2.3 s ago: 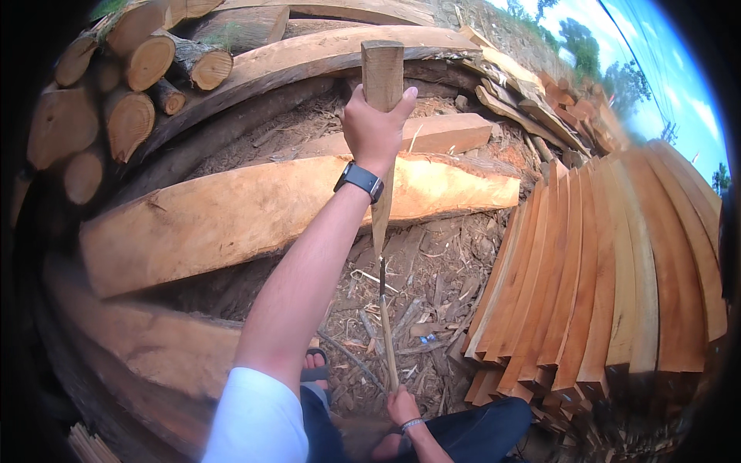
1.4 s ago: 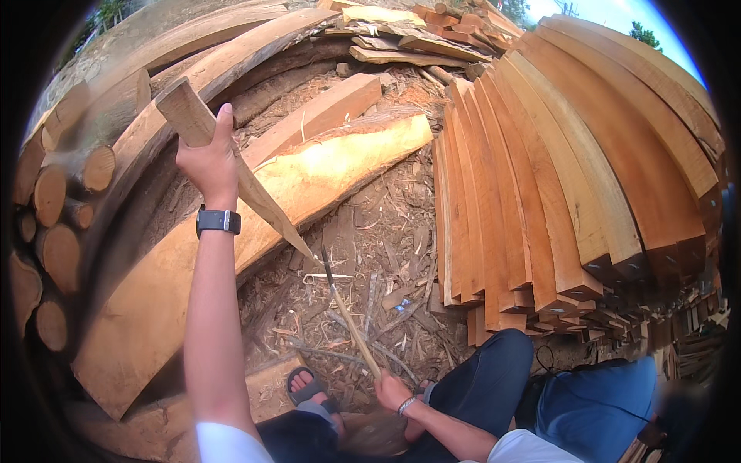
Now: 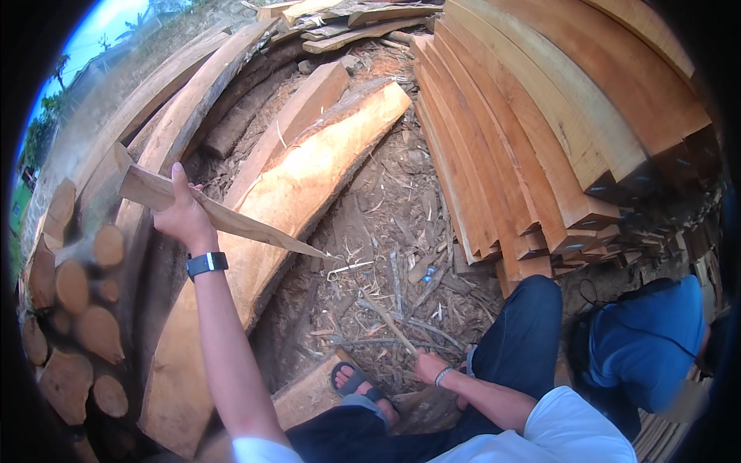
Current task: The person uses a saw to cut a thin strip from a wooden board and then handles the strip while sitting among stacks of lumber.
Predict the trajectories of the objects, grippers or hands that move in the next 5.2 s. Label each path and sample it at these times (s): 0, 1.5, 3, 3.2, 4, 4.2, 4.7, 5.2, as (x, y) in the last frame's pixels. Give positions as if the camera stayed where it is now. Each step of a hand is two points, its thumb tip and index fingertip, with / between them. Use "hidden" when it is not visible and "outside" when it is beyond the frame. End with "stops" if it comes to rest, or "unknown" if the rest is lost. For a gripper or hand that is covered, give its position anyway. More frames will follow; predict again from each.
pointed wooden stake: (225, 218) (221, 223) (226, 226) (224, 225) (214, 234) (216, 231) (218, 233) (227, 237)
long wooden-handled machete: (388, 321) (383, 255) (375, 264) (376, 313) (373, 277) (375, 259) (381, 273) (364, 299)
left hand: (177, 164)/(177, 175) (172, 171)/(171, 182) (180, 166)/(175, 182) (180, 166)/(175, 182) (168, 178)/(166, 191) (170, 175)/(171, 189) (172, 174)/(172, 188) (182, 174)/(180, 188)
right hand: (415, 361)/(420, 358) (411, 338)/(417, 337) (406, 342)/(413, 337) (409, 360)/(416, 361) (401, 345)/(406, 347) (405, 346)/(412, 344) (407, 349)/(413, 346) (402, 355)/(409, 353)

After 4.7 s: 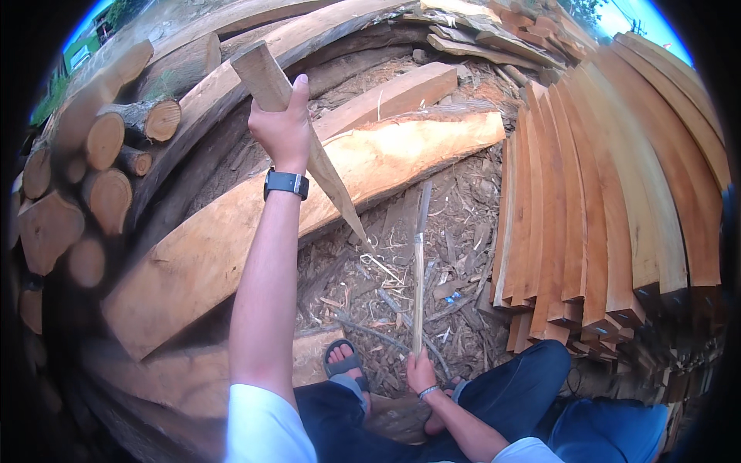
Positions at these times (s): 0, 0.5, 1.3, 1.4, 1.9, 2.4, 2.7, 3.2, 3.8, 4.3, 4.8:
pointed wooden stake: (316, 160) (323, 169) (331, 165) (326, 167) (336, 165) (333, 171) (333, 177) (334, 172) (334, 176) stops
long wooden-handled machete: (419, 275) (392, 291) (394, 289) (393, 295) (407, 269) (408, 280) (398, 303) (403, 302) (417, 273) (409, 269) (429, 260)
left hand: (304, 77)/(289, 91) (313, 83)/(297, 95) (314, 79)/(301, 92) (311, 82)/(299, 94) (329, 79)/(312, 92) (322, 80)/(306, 92) (321, 78)/(301, 90) (319, 79)/(300, 92) (324, 79)/(303, 92) stops
right hand: (409, 355)/(415, 355) (402, 358)/(407, 359) (406, 356)/(411, 357) (406, 356)/(411, 359) (412, 354)/(421, 353) (413, 356)/(418, 357) (420, 367)/(427, 365) (422, 370)/(431, 366) (424, 362)/(434, 356) (420, 364)/(430, 359) (428, 361)/(437, 355)

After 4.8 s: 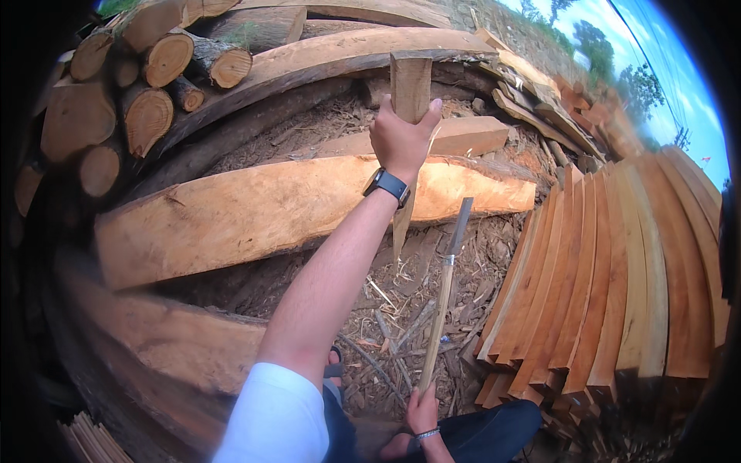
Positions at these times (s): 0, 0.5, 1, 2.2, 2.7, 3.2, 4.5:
pointed wooden stake: (409, 197) (413, 209) (410, 209) (411, 206) (403, 236) (419, 203) (419, 209)
long wooden-handled machete: (443, 299) (402, 333) (443, 312) (456, 293) (419, 313) (427, 320) (411, 332)
left hand: (441, 104)/(411, 104) (454, 108)/(425, 108) (450, 107)/(420, 106) (452, 108)/(420, 107) (459, 139)/(432, 134) (445, 120)/(422, 120) (452, 125)/(429, 122)
right hand: (413, 391)/(421, 388) (400, 397)/(400, 400) (421, 390)/(418, 394) (417, 386)/(424, 385) (409, 389)/(414, 390) (414, 389)/(419, 392) (414, 385)/(407, 388)

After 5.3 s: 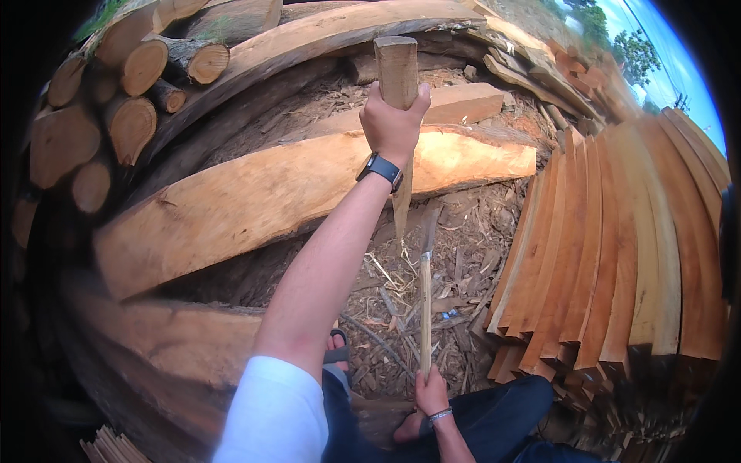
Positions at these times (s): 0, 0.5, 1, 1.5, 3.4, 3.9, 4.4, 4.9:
pointed wooden stake: (405, 182) (407, 192) (401, 189) hidden (403, 197) (407, 197) (402, 201) (401, 199)
long wooden-handled machete: (426, 296) (407, 314) (456, 284) (448, 274) (413, 314) (415, 297) (426, 279) (410, 301)
right hand: (420, 371)/(425, 373) (407, 377)/(411, 380) (430, 360)/(427, 366) (419, 361)/(428, 360) (420, 359)/(409, 365) (410, 367)/(415, 368) (415, 360)/(420, 362) (409, 369)/(416, 371)

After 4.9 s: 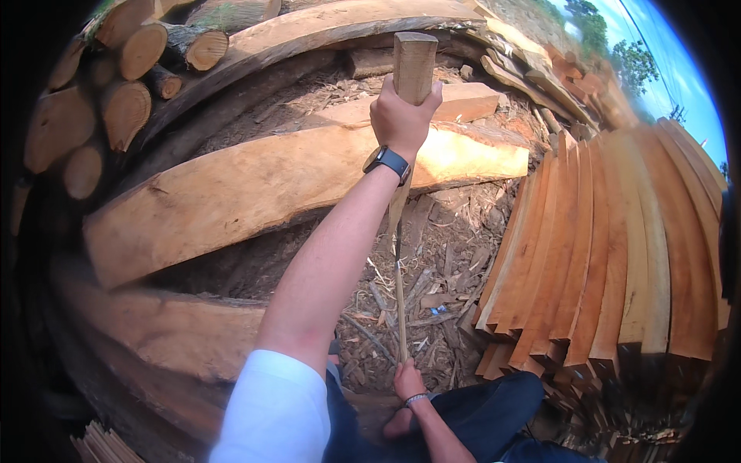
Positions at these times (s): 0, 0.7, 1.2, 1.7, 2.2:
long wooden-handled machete: (401, 296) (419, 277) (396, 306) stops

